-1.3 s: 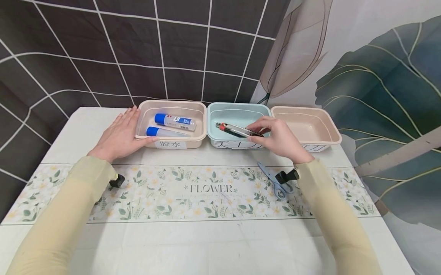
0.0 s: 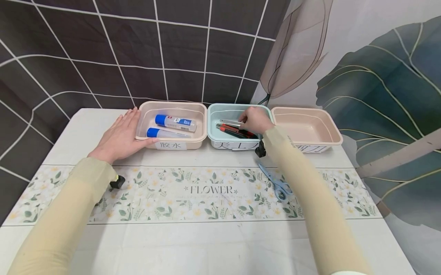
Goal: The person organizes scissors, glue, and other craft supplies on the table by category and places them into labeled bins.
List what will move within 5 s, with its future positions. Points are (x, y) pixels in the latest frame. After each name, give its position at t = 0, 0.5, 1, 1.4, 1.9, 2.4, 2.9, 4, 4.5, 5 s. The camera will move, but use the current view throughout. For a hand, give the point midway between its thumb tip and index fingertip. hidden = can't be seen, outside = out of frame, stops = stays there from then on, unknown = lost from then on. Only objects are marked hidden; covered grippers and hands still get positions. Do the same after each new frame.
right hand: (243, 124) (241, 121) (243, 114) (248, 117) (253, 125) (266, 132) (279, 143) (284, 176) (284, 189) (286, 189)

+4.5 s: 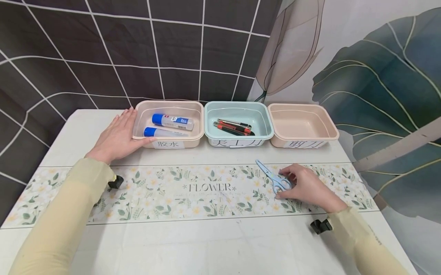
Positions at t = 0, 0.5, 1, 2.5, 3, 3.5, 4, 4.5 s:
light blue scissors: (272, 176) (273, 177) (274, 174) (281, 163) (302, 120) (304, 106) (301, 119) (295, 130)
right hand: (281, 185) (283, 185) (286, 182) (294, 172) (315, 135) (315, 116) (310, 126) (311, 113)

